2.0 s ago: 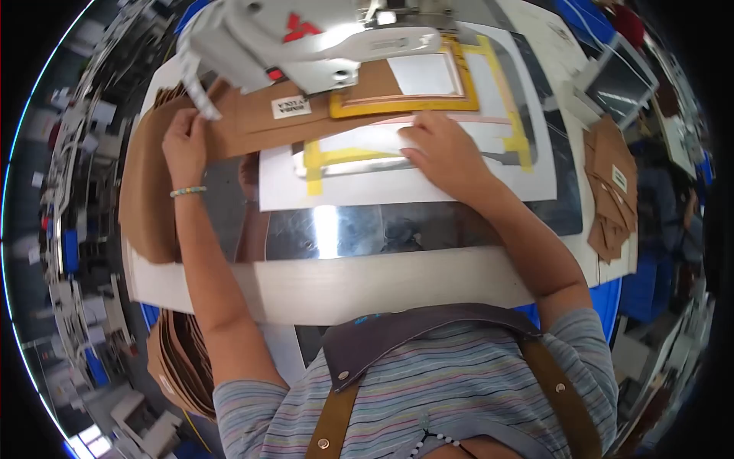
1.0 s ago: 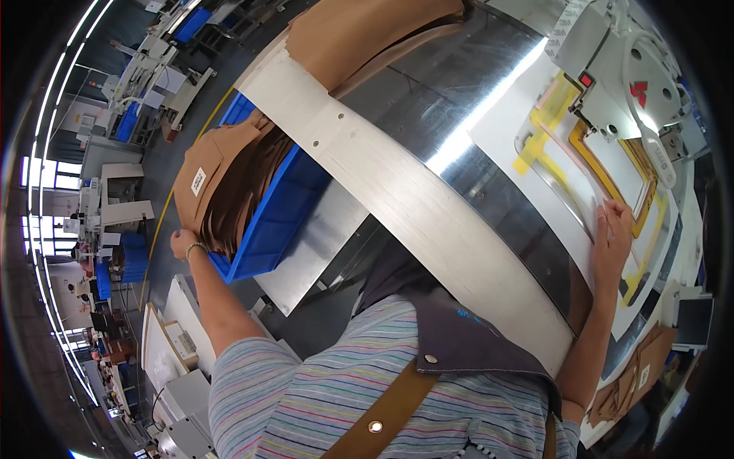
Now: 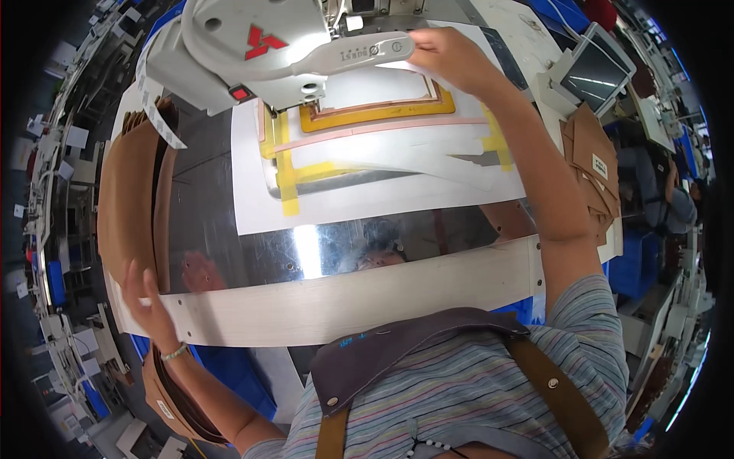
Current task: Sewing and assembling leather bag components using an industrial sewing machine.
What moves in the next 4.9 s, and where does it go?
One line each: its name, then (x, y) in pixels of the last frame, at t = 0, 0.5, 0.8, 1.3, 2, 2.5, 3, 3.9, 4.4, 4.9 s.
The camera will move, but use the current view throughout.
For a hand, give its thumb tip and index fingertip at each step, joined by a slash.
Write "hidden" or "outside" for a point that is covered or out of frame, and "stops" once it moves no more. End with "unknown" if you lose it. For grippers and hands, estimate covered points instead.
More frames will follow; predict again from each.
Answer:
large brown bag panel: (126, 201) (126, 201) (126, 201) (126, 201) (126, 201) (126, 201) (126, 201) (125, 187) (129, 179) (165, 168)
left hand: (147, 274)/(134, 261) (323, 169)/(309, 131) (336, 163)/(314, 123) unknown
right hand: (398, 59)/(399, 59) (368, 95)/(378, 96) (356, 103)/(365, 101) (425, 97)/(425, 91) (421, 66)/(427, 71) (356, 90)/(354, 97) (469, 46)/(466, 32) (373, 129)/(371, 129) (410, 121)/(403, 117) (372, 169)/(333, 156)

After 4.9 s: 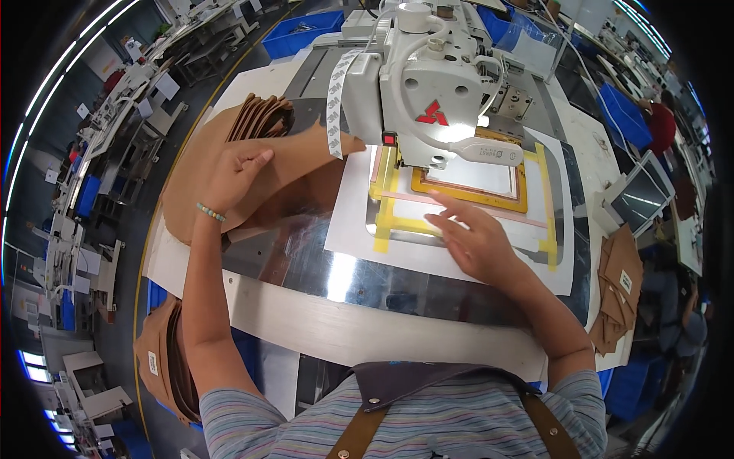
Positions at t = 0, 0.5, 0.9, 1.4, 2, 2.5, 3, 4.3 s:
large brown bag panel: (266, 166) (278, 210) (320, 214) (282, 180) (317, 202) (316, 200) (354, 175) (466, 171)
left hand: (268, 161)/(265, 167) (326, 236)/(318, 215) (237, 240)/(236, 234) (164, 166)/(165, 158) (257, 261)/(256, 249) (238, 261)/(239, 255) (271, 212)/(279, 201) (370, 207)/(381, 186)
right hand: (453, 240)/(430, 221) (349, 213)/(348, 200) (388, 186)/(392, 177) (368, 168)/(366, 131) (391, 241)/(394, 222) (398, 228)/(397, 232) (440, 221)/(440, 218) (534, 240)/(543, 220)

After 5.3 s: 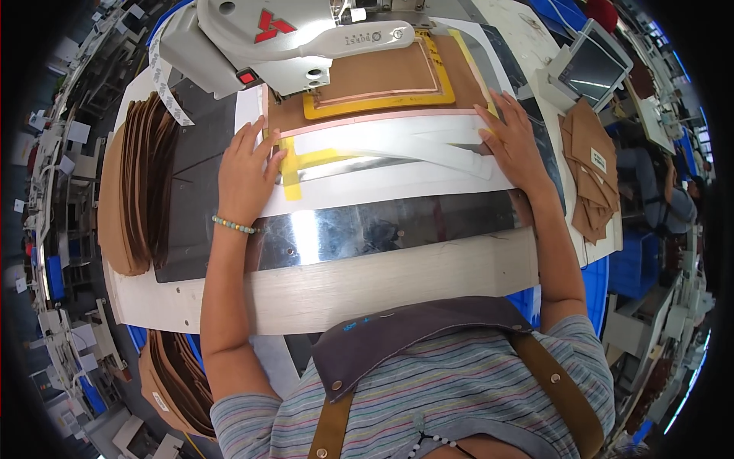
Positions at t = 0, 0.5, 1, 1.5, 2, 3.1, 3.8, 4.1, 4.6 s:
large brown bag panel: (373, 83) (380, 79) (398, 73) stops
small brown pocket piece with white label: (593, 149) (593, 149) (588, 142) (426, 58) (361, 73) (374, 72) (372, 68) (371, 66) (390, 72)
left hand: (282, 153)/(276, 134) (267, 152)/(267, 134) (263, 150)/(265, 132) (264, 122)/(264, 106) (302, 103)/(310, 87) (301, 88)/(306, 73) (268, 92)/(270, 81) (265, 93)/(267, 81) (273, 94)/(276, 80)
right hand: (482, 132)/(479, 109) (477, 134)/(475, 109) (598, 155)/(599, 153) (447, 63)/(439, 56) (371, 68)/(360, 70) (342, 106)/(318, 110) (342, 100)/(321, 104) (338, 100)/(317, 103) (341, 89)/(326, 83)

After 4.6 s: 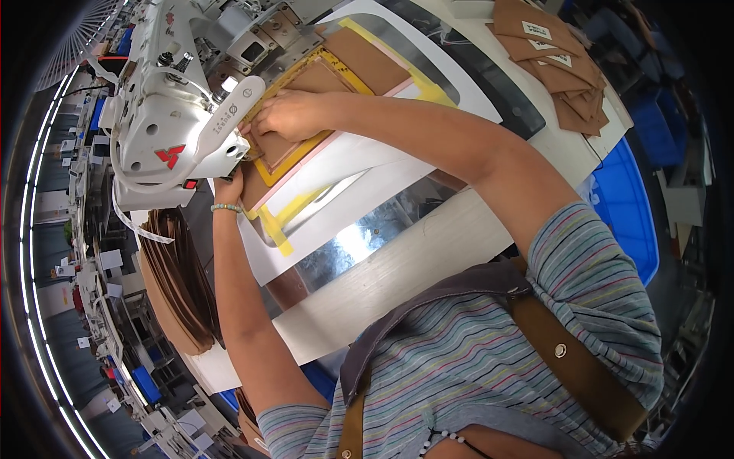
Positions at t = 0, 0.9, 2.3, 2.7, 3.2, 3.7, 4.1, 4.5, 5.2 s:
small brown pocket piece with white label: (300, 96) (247, 201) stops
left hand: (237, 162)/(233, 150) (234, 184)/(234, 177) (286, 185)/(278, 162) (292, 181)/(289, 157) (294, 179)/(291, 158) (279, 180)/(277, 162) (257, 209)/(253, 190) (273, 221)/(273, 200) (271, 215)/(272, 195)
right hand: (277, 132)/(265, 134) (288, 158)/(276, 164) (355, 112)/(340, 105) (339, 124)/(326, 120) (315, 140)/(307, 138) (305, 158)/(292, 152) (318, 161)/(306, 157) (308, 195)/(291, 198) (296, 189)/(291, 192)

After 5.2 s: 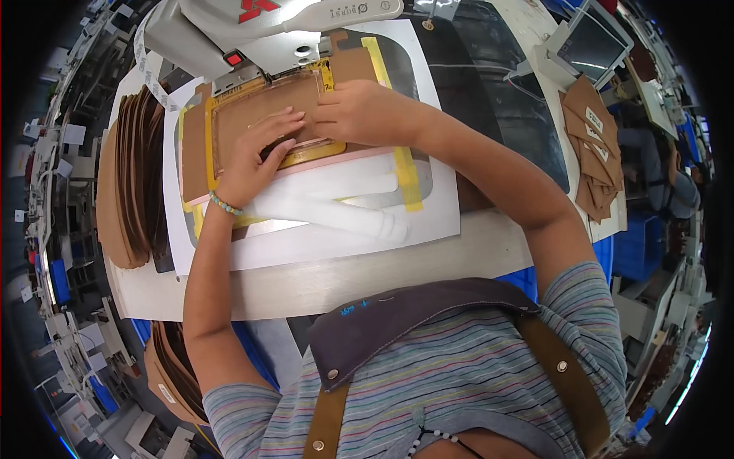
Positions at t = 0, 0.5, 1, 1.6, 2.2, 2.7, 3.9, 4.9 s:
large brown bag panel: (271, 115) (271, 115) (271, 115) (271, 115) (271, 115) (271, 115) (271, 115) (366, 86)
small brown pocket piece with white label: (264, 119) (264, 119) (264, 119) (264, 119) (264, 119) (264, 119) (264, 119) (365, 86)
left hand: (288, 143)/(301, 123) (294, 147)/(306, 128) (301, 155)/(315, 132) (304, 166)/(318, 132) (299, 153)/(311, 126) (307, 151)/(314, 123) (202, 149)/(191, 134) (272, 129)/(269, 115)
right hand: (331, 130)/(323, 130) (329, 133)/(321, 131) (349, 132)/(333, 133) (354, 137)/(334, 134) unknown

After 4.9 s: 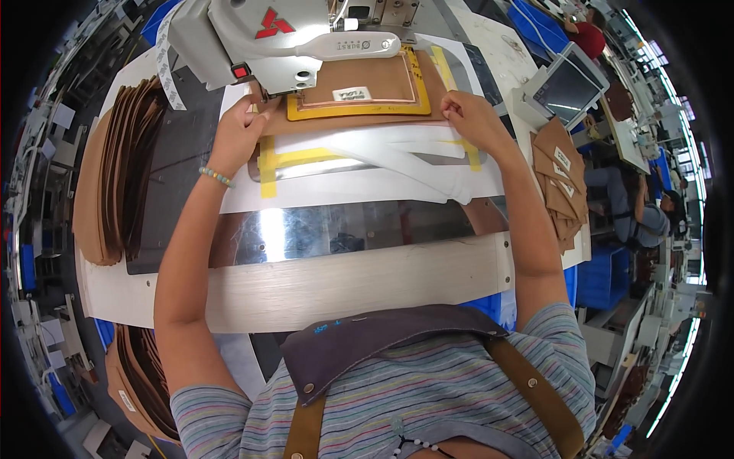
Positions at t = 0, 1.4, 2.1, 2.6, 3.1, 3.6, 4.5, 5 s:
large brown bag panel: (353, 86) (248, 237) (243, 238) (243, 240) (250, 235) (252, 235) (162, 277) (125, 400)
small brown pocket piece with white label: (353, 85) (258, 255) (255, 254) (255, 255) (260, 253) (261, 253) (181, 277) (129, 404)
left hand: (264, 115)/(262, 104) (204, 256)/(194, 242) (216, 262)/(199, 256) (213, 263)/(195, 253) (198, 253)/(188, 250) (198, 252)/(188, 248) (121, 267)/(110, 262) (134, 445)/outside
right hand: (449, 111)/(450, 110) (218, 254)/(211, 241) (217, 259)/(214, 255) (215, 250)/(202, 242) (221, 248)/(201, 239) (221, 248)/(203, 235) (221, 225)/(196, 213) (379, 397)/(302, 383)

